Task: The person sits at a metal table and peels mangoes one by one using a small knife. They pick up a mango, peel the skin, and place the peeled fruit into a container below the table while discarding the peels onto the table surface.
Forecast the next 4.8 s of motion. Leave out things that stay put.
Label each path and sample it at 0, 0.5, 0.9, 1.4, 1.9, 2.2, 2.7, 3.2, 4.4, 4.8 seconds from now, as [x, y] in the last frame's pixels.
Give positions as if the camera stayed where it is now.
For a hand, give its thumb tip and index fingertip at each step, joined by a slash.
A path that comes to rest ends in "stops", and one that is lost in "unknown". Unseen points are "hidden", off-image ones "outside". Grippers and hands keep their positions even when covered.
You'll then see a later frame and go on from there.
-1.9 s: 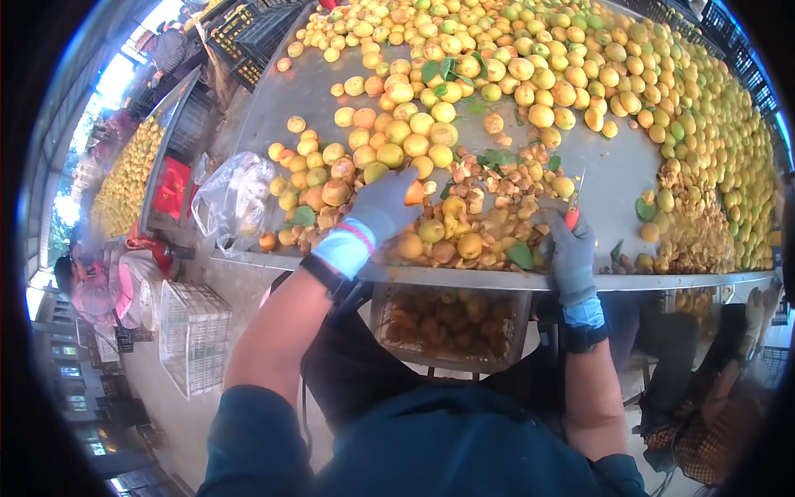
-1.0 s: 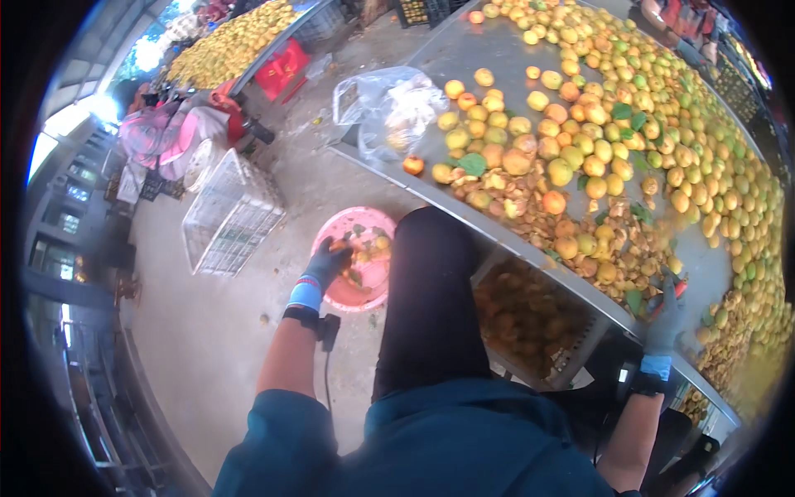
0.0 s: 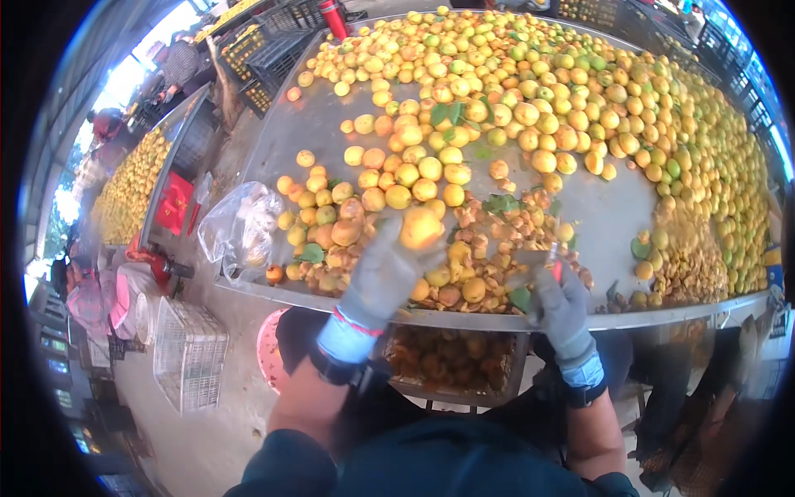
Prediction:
red-handled curved knife: [555, 263] [512, 303] [515, 375] [480, 364] [475, 338] [475, 336] [472, 339] [481, 328] [520, 296] [536, 266]
yellow fruit with orange blush: [421, 229] [471, 308] [464, 330] [466, 328] [457, 299] [458, 296] [459, 301] [465, 288] [484, 324] [468, 288]
left hand: [397, 222]/[421, 209] [486, 344]/[474, 280] [479, 386]/[482, 313] [456, 348]/[493, 315] [432, 304]/[482, 292] [430, 296]/[482, 292] [439, 288]/[480, 284] [457, 289]/[487, 295] [507, 360]/[499, 315] [513, 312]/[502, 273]
right hand: [536, 270]/[529, 272] [504, 312]/[492, 318] [521, 396]/[492, 412] [482, 390]/[470, 409] [477, 354]/[463, 389] [475, 356]/[455, 395] [474, 349]/[460, 379] [479, 344]/[471, 372] [511, 307]/[487, 308] [519, 271]/[496, 286]

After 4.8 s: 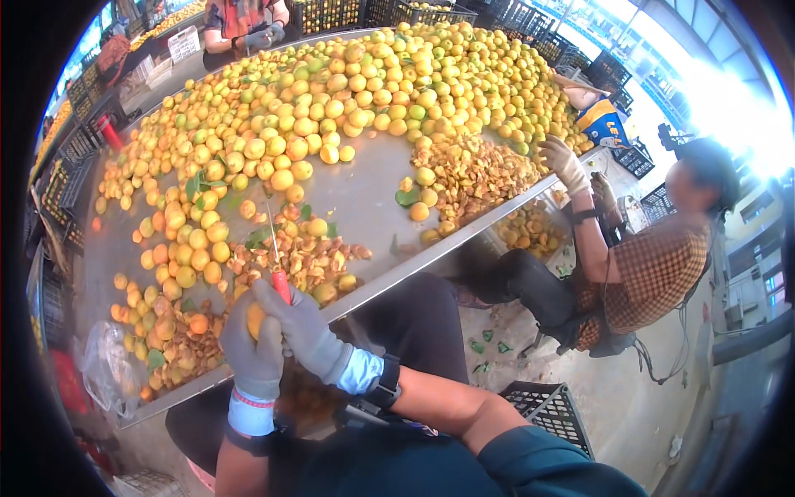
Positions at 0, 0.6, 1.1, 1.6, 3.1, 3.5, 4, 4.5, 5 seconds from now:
red-handled curved knife: [278, 271] [294, 263] [289, 277] [327, 212] [300, 251] [286, 243] [246, 231] [227, 274] [275, 194]
yellow fruit with orange blush: [256, 319] [274, 306] [277, 324] [261, 333] [264, 332] [254, 321] [261, 320] [256, 289] [253, 265]
left hand: [275, 317]/[258, 292] [227, 293]/[255, 285] [242, 365]/[219, 337] [266, 327]/[260, 304] [236, 315]/[260, 307] [234, 309]/[250, 300] [261, 318]/[236, 293] [245, 284]/[262, 284] [233, 256]/[252, 255]
right hand: [263, 283]/[257, 305] [285, 286]/[278, 299] [279, 301]/[267, 319] [301, 226]/[285, 244] [261, 277]/[247, 248] [263, 247]/[253, 266] [221, 236]/[229, 277] [208, 270]/[210, 277] [249, 217]/[258, 234]

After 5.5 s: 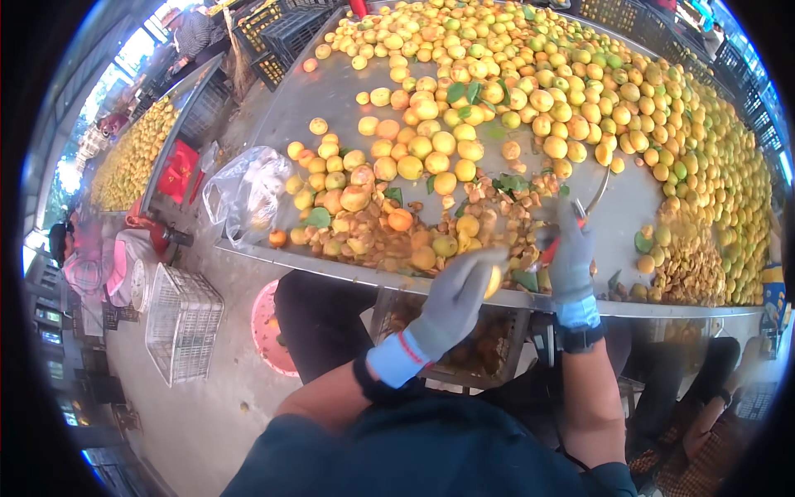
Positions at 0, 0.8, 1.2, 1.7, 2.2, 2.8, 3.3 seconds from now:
red-handled curved knife: [584, 216] [571, 260] [524, 274] [501, 312] [492, 289] [492, 286] [486, 279]
round yellow-orange fruit: [445, 183] [453, 180] [491, 228] [489, 267] [481, 260] [482, 253] [481, 252]
left hand: [484, 267]/[498, 258] [460, 188]/[450, 167] [490, 245]/[490, 193] [492, 276]/[493, 244] [459, 252]/[499, 252] [487, 251]/[498, 243] [470, 232]/[499, 245]
right hand: [566, 199]/[548, 202] [552, 260]/[537, 265] [513, 280]/[487, 295] [485, 318]/[472, 332] [477, 298]/[474, 316] [476, 299]/[479, 313] [470, 285]/[488, 299]

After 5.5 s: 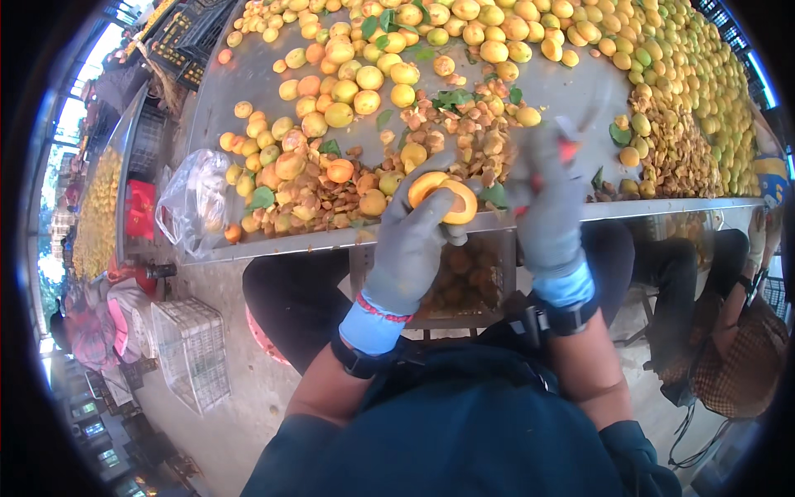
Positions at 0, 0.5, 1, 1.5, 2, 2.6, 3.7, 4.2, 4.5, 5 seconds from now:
red-handled curved knife: [569, 144] [587, 122] [543, 120] [529, 121] [536, 153] [478, 173] [466, 232] [448, 249] [435, 263] [430, 235]
round yellow-orange fruit: [443, 198] [453, 203] [456, 162] [450, 160] hidden hidden hidden hidden hidden hidden
round orange fruit: [366, 102] [366, 102] [366, 102] [366, 102] [367, 97] [416, 141] [411, 209] [397, 212] [396, 226] [405, 205]
left hand: [443, 192]/[447, 163] [457, 187]/[456, 159] [456, 136]/[460, 124] [456, 159]/[462, 142] [379, 118]/[366, 98] [413, 152]/[421, 113] [360, 196]/[442, 159] [333, 205]/[431, 157] [339, 216]/[438, 168] [391, 201]/[424, 177]
right hand: [537, 134]/[516, 148] [563, 99]/[523, 144] [541, 95]/[516, 107] [508, 110]/[490, 128] [513, 153]/[493, 163] [472, 186]/[457, 217] [475, 238]/[436, 294] [455, 259]/[424, 314] [417, 290]/[418, 318] [416, 263]/[437, 274]

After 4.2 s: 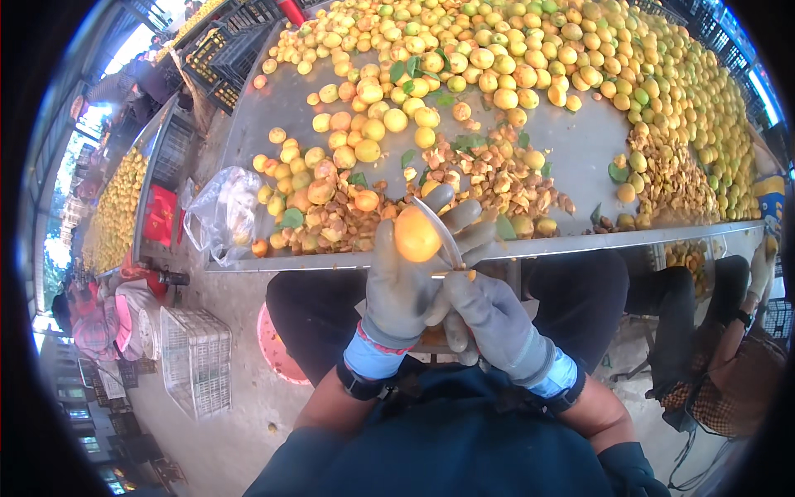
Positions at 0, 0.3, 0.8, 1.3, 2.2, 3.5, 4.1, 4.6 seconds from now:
red-handled curved knife: [458, 265] [447, 276] [443, 257] [457, 247] [468, 248] [480, 232] [545, 186] [546, 146]
round orange fruit: [417, 234] [417, 244] [423, 230] [433, 222] [429, 213] [440, 272] [449, 273] [466, 250]
left hand: [366, 224]/[447, 191] [371, 232]/[452, 200] [413, 225]/[440, 208] [401, 210]/[441, 205] [417, 197]/[439, 194] [446, 259]/[457, 242] [440, 245]/[456, 259] [474, 245]/[471, 240]
right hand: [463, 271]/[436, 321] [432, 295]/[430, 325] [430, 279]/[447, 292] [442, 266]/[448, 295] [464, 263]/[468, 280] [458, 246]/[445, 252] [507, 171]/[470, 213] [520, 131]/[492, 168]

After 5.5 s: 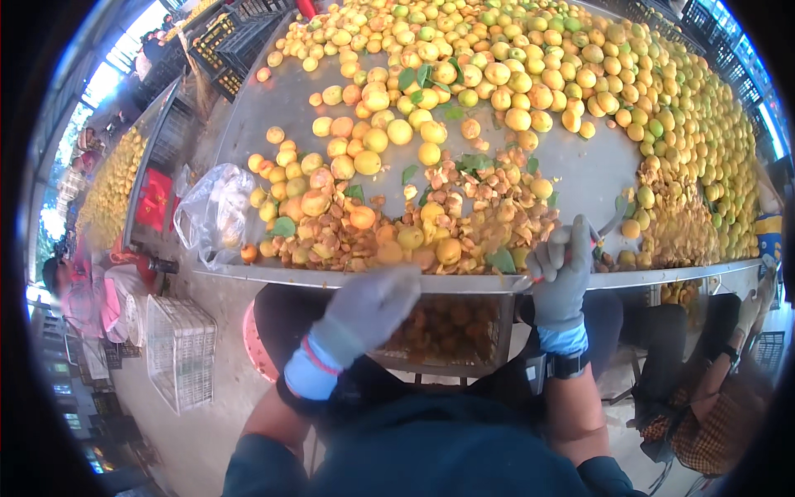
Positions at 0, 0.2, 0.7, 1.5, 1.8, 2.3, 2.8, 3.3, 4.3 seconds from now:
red-handled curved knife: [598, 239] [568, 235] [531, 222] [514, 229] [456, 294] [506, 281] [458, 276] [465, 306] [465, 286]
yellow-green fruit: [429, 154] [431, 133] [458, 187] [418, 253] [428, 259] [425, 264] [423, 273] [414, 273] [436, 257]
left hand: [417, 291]/[414, 269] [432, 138]/[420, 121] [447, 175]/[466, 162] [383, 205]/[445, 224] [377, 217]/[450, 226] [378, 225]/[447, 243] [406, 254]/[422, 235] [422, 244]/[437, 216] [423, 256]/[446, 213]
right hand: [588, 221]/[562, 238] [551, 226]/[522, 248] [506, 222]/[493, 231] [490, 239]/[485, 253] [448, 314]/[452, 329] [495, 312]/[469, 328] [436, 296]/[444, 308] [465, 333]/[447, 359] [453, 303]/[445, 350]

